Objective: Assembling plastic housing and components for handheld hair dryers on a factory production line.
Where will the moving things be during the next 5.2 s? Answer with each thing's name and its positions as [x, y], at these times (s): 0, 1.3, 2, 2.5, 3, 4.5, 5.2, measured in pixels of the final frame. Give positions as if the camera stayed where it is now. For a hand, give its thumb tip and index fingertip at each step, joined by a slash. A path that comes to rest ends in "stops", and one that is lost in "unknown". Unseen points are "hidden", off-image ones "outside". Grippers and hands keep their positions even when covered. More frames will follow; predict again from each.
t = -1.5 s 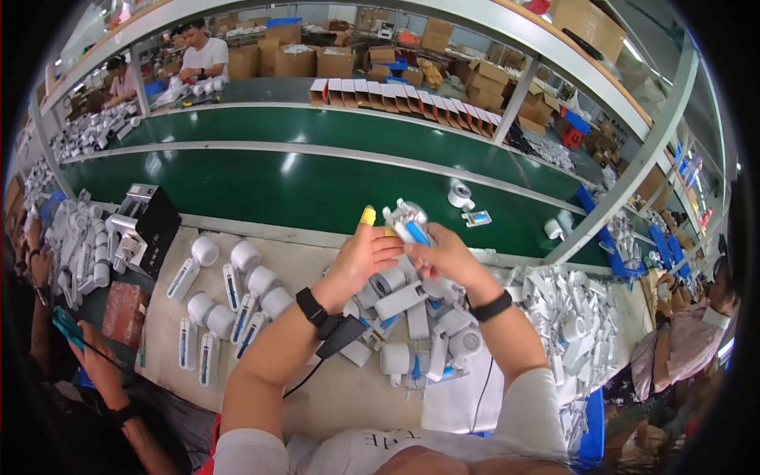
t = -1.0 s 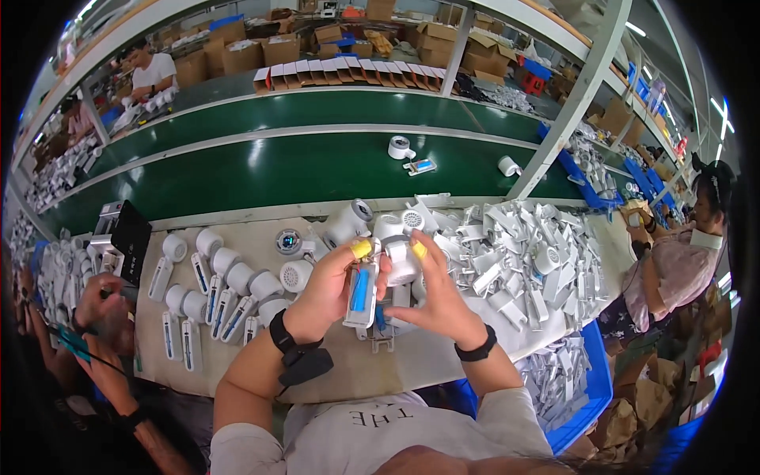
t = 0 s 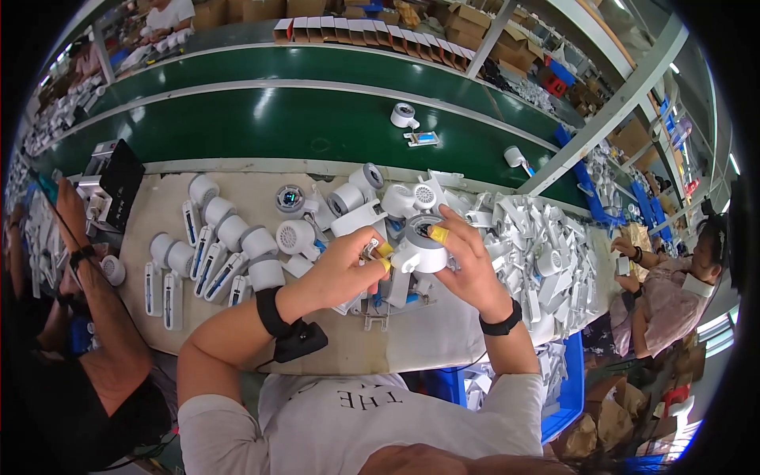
white dryer with blue battery: [406, 253] [372, 233] [370, 234] [357, 241] [339, 246] [149, 207] hidden
white dryer with blue battery: [411, 125] [411, 125] [411, 125] [411, 125] [411, 125] [337, 149] [407, 280]
white plastic handle cover: hidden [507, 250] [394, 259] [383, 258] [372, 264] [143, 227] hidden
left hand: [381, 268]/[383, 257] [378, 237]/[385, 225] [372, 250]/[377, 232] [371, 252]/[369, 230] [347, 250]/[352, 231] [312, 149]/[332, 161] [374, 244]/[398, 246]
right hand: [428, 264]/[433, 233] [488, 261]/[517, 252] [394, 273]/[405, 227] [380, 273]/[397, 227] [389, 283]/[394, 256] [352, 151]/[360, 144] [412, 292]/[438, 238]

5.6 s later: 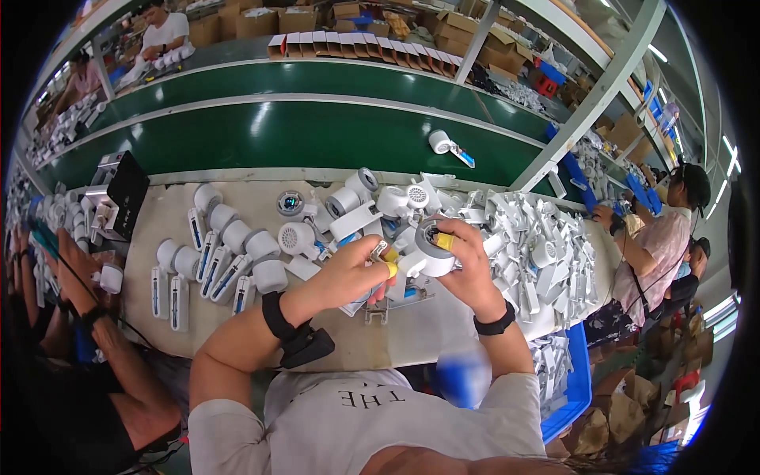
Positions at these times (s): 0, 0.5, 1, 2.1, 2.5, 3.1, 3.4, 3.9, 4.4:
white dryer with blue battery: [410, 258] [426, 251] [419, 263] [368, 218] [339, 215] [305, 213] [316, 211] [316, 218] [296, 200]
white plastic handle cover: hidden hidden hidden [375, 248] [366, 245] [370, 241] [360, 241] [357, 244] [376, 244]
left hand: [389, 269]/[391, 264] [384, 286]/[379, 266] [374, 287]/[380, 284] [357, 243]/[359, 225] [356, 238]/[353, 223] [358, 234]/[355, 219] [341, 233]/[340, 218] [331, 232]/[328, 215] [343, 224]/[345, 197]
right hand: [424, 264]/[437, 237] [420, 276]/[409, 239] [446, 254]/[444, 244] [383, 266]/[387, 228] [374, 260]/[378, 222] [374, 253]/[375, 215] [367, 254]/[368, 215] [361, 254]/[364, 221] [372, 276]/[395, 265]

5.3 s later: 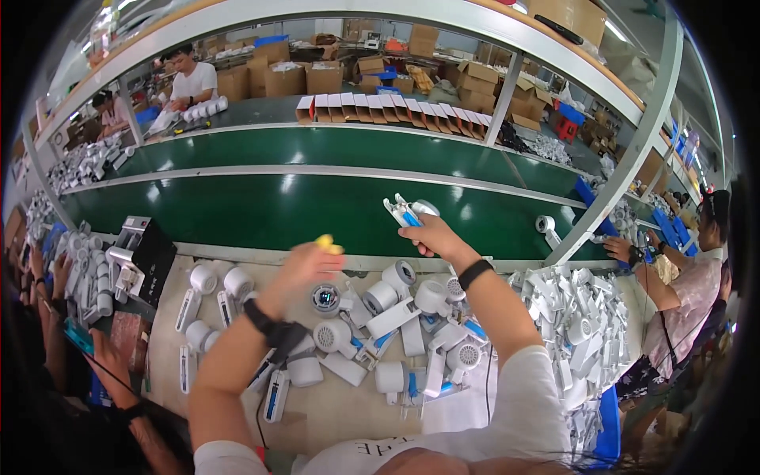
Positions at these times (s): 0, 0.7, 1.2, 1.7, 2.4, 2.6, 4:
white dryer with blue battery: [412, 215] [435, 390] [447, 372] [449, 370] [444, 388] [436, 386] [408, 368]
left hand: [317, 240]/[331, 250] [423, 342]/[435, 351] [427, 378]/[434, 374] [415, 378]/[418, 369] [414, 398]/[412, 393] [412, 392]/[416, 389] [410, 359]/[416, 332]
right hand: [404, 237]/[413, 237] [432, 403]/[466, 328] [473, 346]/[476, 339] [468, 372]/[467, 334] [442, 388]/[435, 352] [470, 375]/[465, 346] [447, 381]/[441, 371]

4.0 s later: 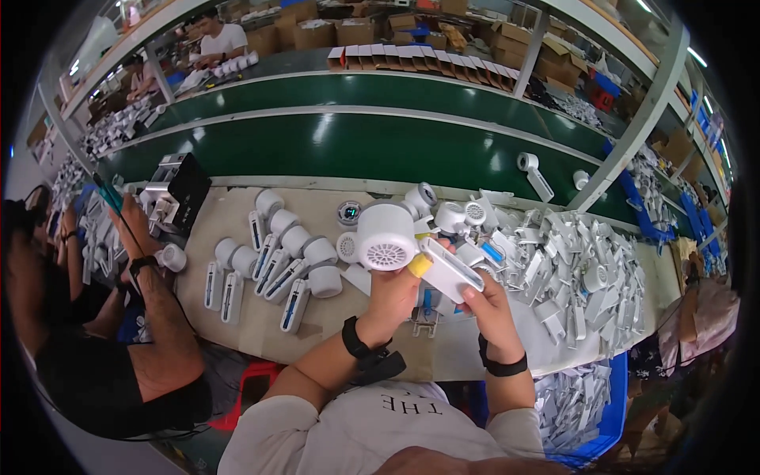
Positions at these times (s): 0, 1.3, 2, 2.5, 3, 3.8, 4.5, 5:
white dryer with blue battery: [413, 252] [215, 239] [215, 239] [215, 239] hidden hidden hidden hidden
white dryer with lit display: [349, 214] [387, 183] [433, 265] [446, 277] [445, 278] [431, 300] [411, 245] [413, 249]
white plastic handle cover: [450, 271] [205, 257] [205, 257] [205, 257] hidden hidden hidden hidden
white plastic handle cover: hidden hidden hidden hidden hidden hidden [541, 248] [517, 296]
left hand: [420, 260]/[426, 236] [364, 213]/[363, 184] [400, 246]/[423, 260] [416, 281]/[423, 277] [419, 293]/[421, 280] [410, 320]/[413, 309] [414, 263]/[424, 245] [409, 263]/[420, 246]
right hand: [456, 292]/[451, 285] [386, 180]/[391, 144] [431, 288]/[464, 227] [461, 290]/[481, 263] [471, 289]/[470, 262] [439, 301]/[433, 273] [532, 272]/[549, 249] [505, 321]/[517, 310]

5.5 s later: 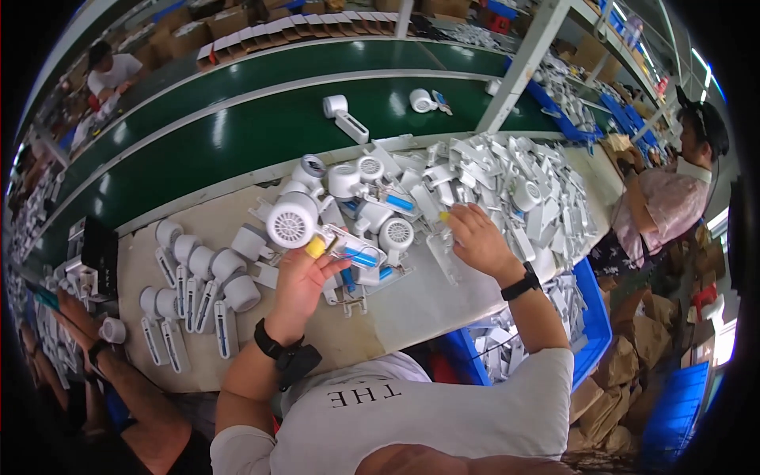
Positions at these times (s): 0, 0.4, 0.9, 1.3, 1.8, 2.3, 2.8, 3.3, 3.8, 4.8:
white dryer with lit display: [315, 233] [319, 232] [300, 249] [279, 252] [257, 246] [144, 230] [148, 262] [133, 266] hidden hidden
white dryer with closed handle: [343, 115] [343, 115] [343, 115] [343, 115] [343, 115] [343, 115] [293, 124] [224, 152] [221, 145] [153, 248]
white dryer with blue battery: [427, 101] [427, 101] [427, 101] [427, 101] [427, 101] [427, 101] [427, 101] [427, 101] [427, 101] [352, 107]
white plastic handle cover: [422, 238] [388, 236] [340, 264] [319, 262] [323, 260] [187, 252] [156, 271] [132, 286] hidden hidden
left hand: [314, 242]/[324, 224] [326, 243]/[329, 224] [309, 259]/[306, 238] [302, 255]/[294, 236] [282, 251]/[289, 223] [174, 238]/[169, 222] [147, 279]/[142, 276] [230, 154]/[258, 176] [237, 151]/[246, 148] [147, 252]/[152, 267]
right hand: [460, 239]/[447, 218] [386, 252]/[395, 202] [347, 273]/[323, 229] [321, 279]/[315, 220] [339, 285]/[361, 265] [311, 170]/[316, 163] [310, 145]/[320, 138] [279, 144]/[272, 155] [304, 189]/[296, 174] [361, 120]/[363, 98]

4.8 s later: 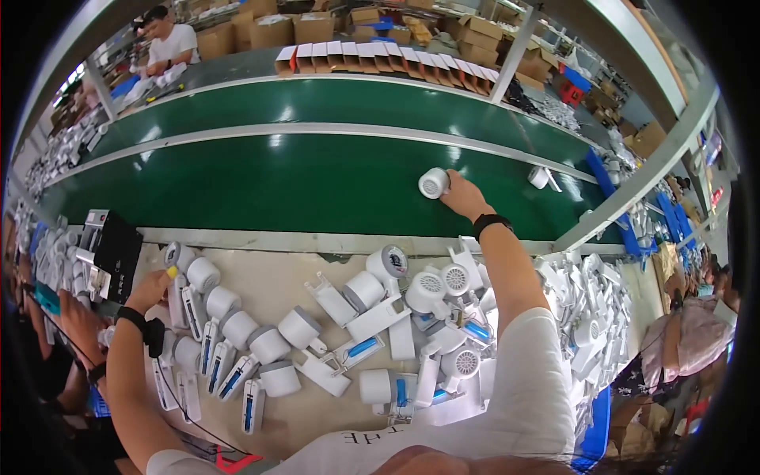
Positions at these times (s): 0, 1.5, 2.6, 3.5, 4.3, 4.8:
white dryer with blue battery: [439, 184] [435, 384] [441, 365] [440, 369] [400, 372] [402, 362]
white plastic handle cover: hidden hidden hidden hidden [529, 355] [499, 389]
left hand: [169, 272]/[171, 287] [388, 357]/[403, 355] [407, 364]/[413, 363] [406, 376]/[397, 354] [374, 365]/[395, 353] [396, 360]/[410, 345]
right hand: [441, 195]/[448, 169] [449, 382]/[493, 346] [476, 375]/[490, 307] [474, 386]/[475, 331] [539, 333]/[542, 327] [497, 379]/[494, 371]

